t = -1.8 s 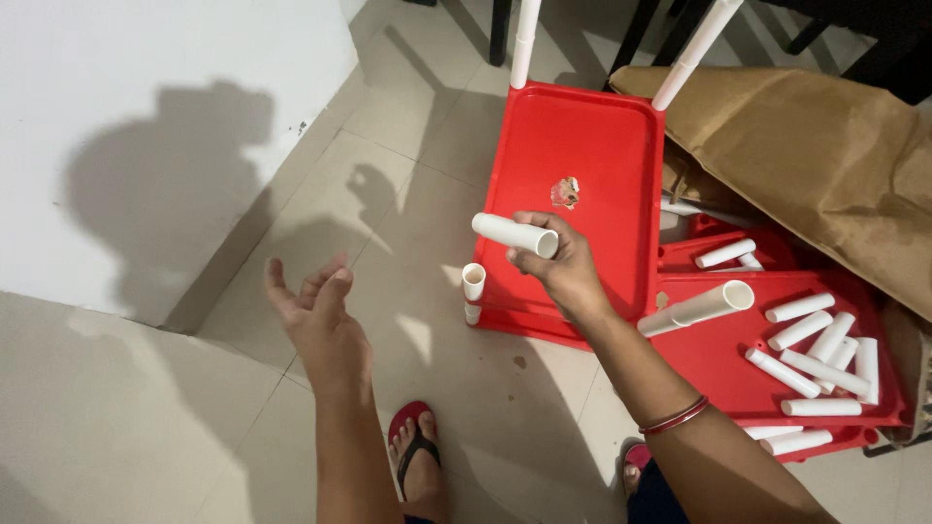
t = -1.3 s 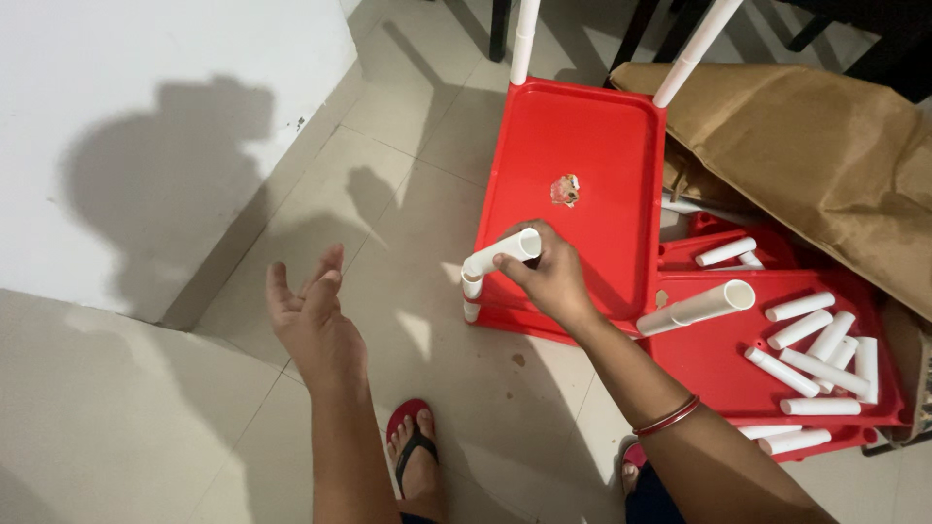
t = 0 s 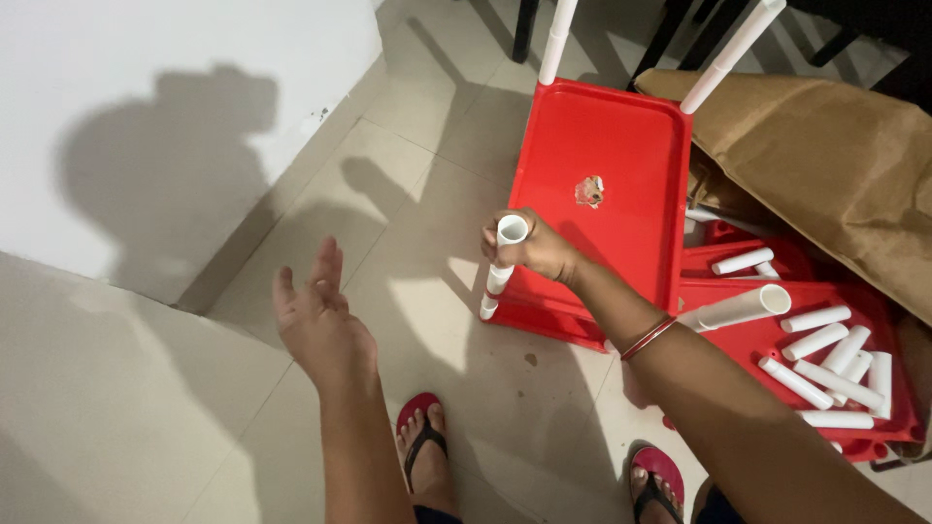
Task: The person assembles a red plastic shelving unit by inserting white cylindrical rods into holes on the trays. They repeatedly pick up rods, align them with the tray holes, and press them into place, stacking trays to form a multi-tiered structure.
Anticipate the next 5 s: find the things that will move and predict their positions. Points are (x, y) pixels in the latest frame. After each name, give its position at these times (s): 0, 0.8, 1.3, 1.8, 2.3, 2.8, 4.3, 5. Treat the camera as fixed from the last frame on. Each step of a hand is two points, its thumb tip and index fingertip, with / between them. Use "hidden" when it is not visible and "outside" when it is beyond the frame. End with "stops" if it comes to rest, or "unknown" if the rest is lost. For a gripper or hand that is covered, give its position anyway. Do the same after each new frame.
white plastic rod: (508, 243) (504, 253) (508, 220) (530, 187) (499, 220) (467, 200) (467, 222) (463, 228)
red shelving unit with white posts: (597, 208) (599, 206) (594, 207) (607, 268) (669, 293) (698, 286) (709, 279) (709, 281)
left hand: (313, 288)/(284, 270) (504, 287)/(492, 248) (525, 247)/(503, 240) (587, 232)/(573, 213) (558, 237)/(549, 246) (491, 186)/(470, 171) (460, 156)/(465, 172) (444, 163)/(453, 186)
right hand: (498, 259)/(504, 247) (543, 318)/(543, 320) (600, 310)/(599, 307) (682, 249)/(678, 235) (675, 236)/(691, 209) (554, 344)/(581, 269) (543, 309)/(564, 288) (553, 312)/(556, 264)

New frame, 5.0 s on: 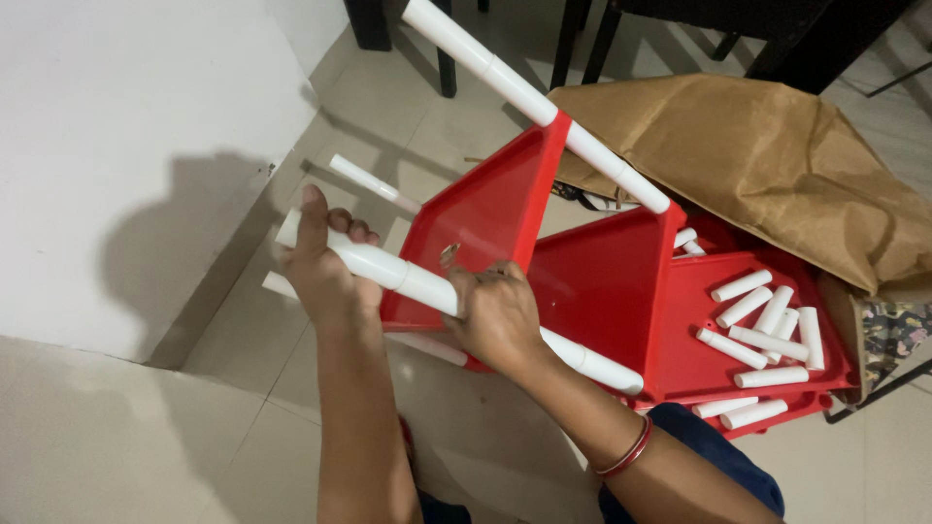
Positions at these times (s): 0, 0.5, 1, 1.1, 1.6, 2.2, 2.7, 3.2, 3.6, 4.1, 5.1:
white plastic rod: (344, 250) (341, 259) (340, 251) (340, 249) (346, 250) (340, 251) (337, 250) (363, 262) (374, 260) stops
red shelving unit with white posts: (532, 259) (532, 251) (534, 254) (534, 250) (530, 252) (534, 246) (525, 250) (528, 249) (525, 236) (528, 241) (520, 231)
left hand: (315, 198)/(327, 216) (323, 234)/(313, 233) (340, 202)/(326, 221) (341, 206)/(323, 226) (339, 216)/(326, 219) (347, 217)/(331, 225) (340, 213)/(324, 219) (335, 195)/(351, 219) (368, 231)/(353, 235) (349, 206)/(358, 226) (352, 234)/(346, 235)
right hand: (454, 310)/(447, 267) (457, 312)/(458, 296) (457, 307)/(452, 280) (458, 303)/(451, 275) (457, 302)/(455, 282) (460, 304)/(459, 291) (451, 304)/(447, 271) (436, 297)/(447, 260) (448, 298)/(440, 252) (440, 288)/(446, 255) (439, 292)/(440, 254)

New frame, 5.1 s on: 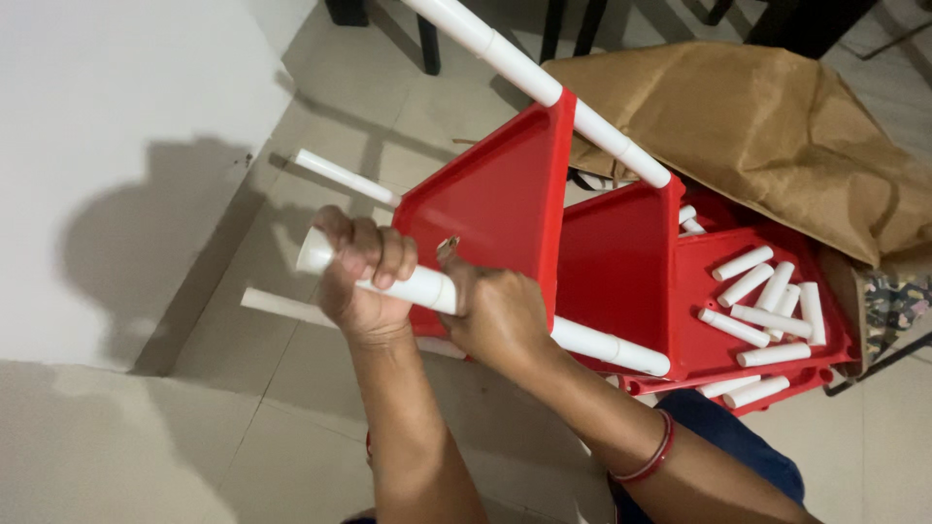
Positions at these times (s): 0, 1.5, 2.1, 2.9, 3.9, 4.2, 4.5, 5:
white plastic rod: (371, 271) (400, 256) (419, 244) (613, 185) (689, 76) (684, 71) (680, 72) (680, 88)
red shelving unit with white posts: (533, 236) (523, 237) (447, 226) (442, 227) (521, 182) (515, 181) (513, 187) (514, 188)
white plastic rod: (732, 327) (732, 327) (732, 327) (732, 327) (732, 327) (734, 341) (695, 337) (699, 322)
left hand: (349, 250)/(343, 249) (410, 246)/(393, 216) (374, 323)/(340, 294) (317, 287)/(232, 290) (496, 321)/(493, 284) (487, 323)/(482, 284) (479, 322)/(477, 293) (471, 331)/(461, 298)
right hand: (445, 302)/(446, 261) (467, 295)/(470, 279) (475, 283)/(477, 270) (583, 226)/(588, 228) (694, 340)/(697, 327) (690, 347)/(698, 337) (672, 336)/(667, 336) (665, 341)/(668, 330)

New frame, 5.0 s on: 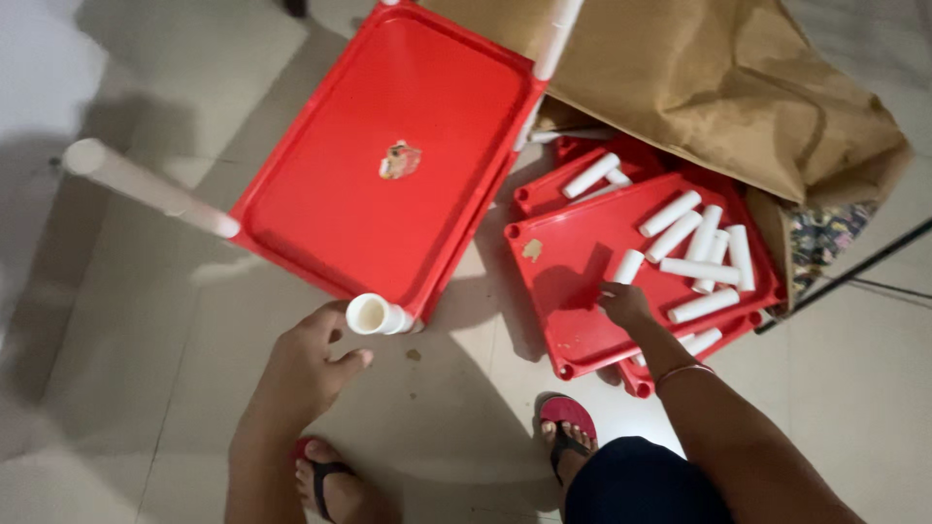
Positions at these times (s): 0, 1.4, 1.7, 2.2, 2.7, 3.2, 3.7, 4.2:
white plastic rod: (566, 12) (576, 8) (590, 8) outside outside (750, 275) stops
red shelving unit with white posts: (390, 167) (364, 157) (373, 164) (378, 142) (376, 196) (369, 250) stops
white plastic rod: (625, 274) (624, 272) (637, 272) (656, 296) (693, 253) (759, 140) outside (409, 44)
red plastic tray: (635, 272) (633, 257) (640, 264) (668, 298) (726, 300) (874, 237) (626, 110) (262, 192)
left hand: (367, 355)/(351, 315) (302, 323)/(278, 313) (318, 313)/(290, 308) (331, 273)/(309, 269) (390, 308)/(361, 300) (393, 365)/(360, 350) (361, 385)/(339, 330) (268, 381)/(307, 312)
right hand: (595, 294)/(597, 282) (604, 340)/(606, 345) (621, 335)/(622, 336) (647, 360)/(647, 356) (678, 340)/(682, 327) (765, 274)/(779, 251) (686, 154)/(674, 97) (476, 181)/(483, 160)

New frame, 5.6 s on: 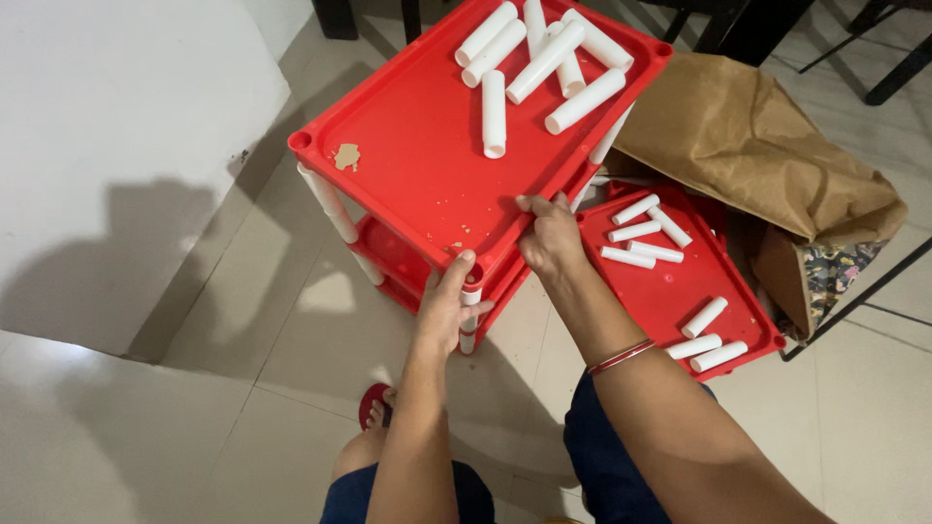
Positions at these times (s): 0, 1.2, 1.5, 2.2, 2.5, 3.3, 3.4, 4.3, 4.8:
white plastic rod: (617, 125) (617, 125) (617, 125) (691, 72) (693, 59) hidden hidden hidden hidden
red shelving unit with white posts: (408, 269) (424, 266) (432, 270) (494, 252) (498, 244) (470, 257) (459, 257) (472, 254) (453, 239)
white plastic rod: (494, 114) (500, 120) (498, 121) (493, 118) (481, 112) (485, 93) (476, 101) (444, 110) (450, 105)
red plastic tray: (484, 124) (490, 127) (489, 126) (476, 123) (472, 115) (496, 99) (492, 106) (448, 107) (449, 108)
left hand: (468, 253)/(460, 246) (466, 269)/(449, 254) (459, 262)/(463, 261) (482, 272)/(482, 262) (478, 271)/(471, 256) (416, 197)/(378, 206) (347, 180)/(308, 203) (438, 242)/(439, 242) (445, 229)/(465, 237)
right hand: (524, 197)/(533, 177) (478, 252)/(469, 254) (475, 250)/(492, 238) (541, 188)/(562, 155) (537, 184)/(556, 147) (533, 216)/(572, 203) (535, 216)/(568, 206) (601, 146)/(606, 135) (464, 242)/(446, 248)

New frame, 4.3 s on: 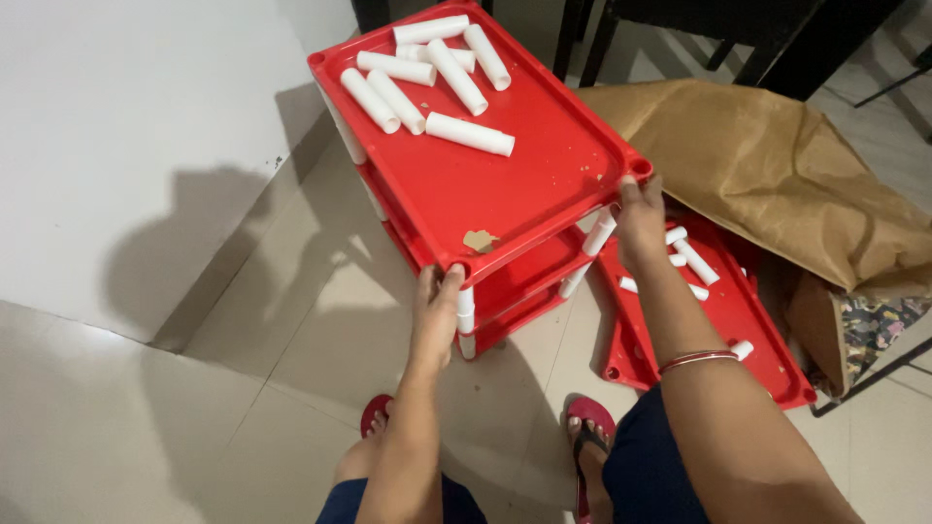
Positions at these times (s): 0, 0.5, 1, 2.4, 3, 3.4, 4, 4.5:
white plastic rod: hidden hidden hidden hidden (313, 185) (340, 191) (338, 200) (340, 203)
red shelving unit with white posts: (488, 284) (470, 266) (475, 266) (431, 314) (478, 270) (438, 271) (427, 268) (443, 276)
white plastic rod: (469, 134) (475, 129) (477, 134) (429, 177) (526, 108) (565, 95) (574, 100) (581, 87)
red plastic tray: (473, 131) (474, 132) (478, 131) (415, 195) (476, 129) (496, 130) (486, 132) (492, 124)
left hand: (454, 268)/(455, 267) (462, 255)/(482, 262) (461, 255)/(483, 260) (220, 285)/(245, 270) (411, 251)/(440, 246) (489, 249)/(504, 250) (479, 256)/(487, 250) (376, 259)/(369, 264)
right hand: (629, 177)/(635, 165) (480, 269)/(462, 272) (474, 272)/(462, 280) (596, 206)/(599, 221) (545, 203)/(547, 207) (506, 245)/(493, 249) (491, 241)/(519, 224) (504, 233)/(536, 209)

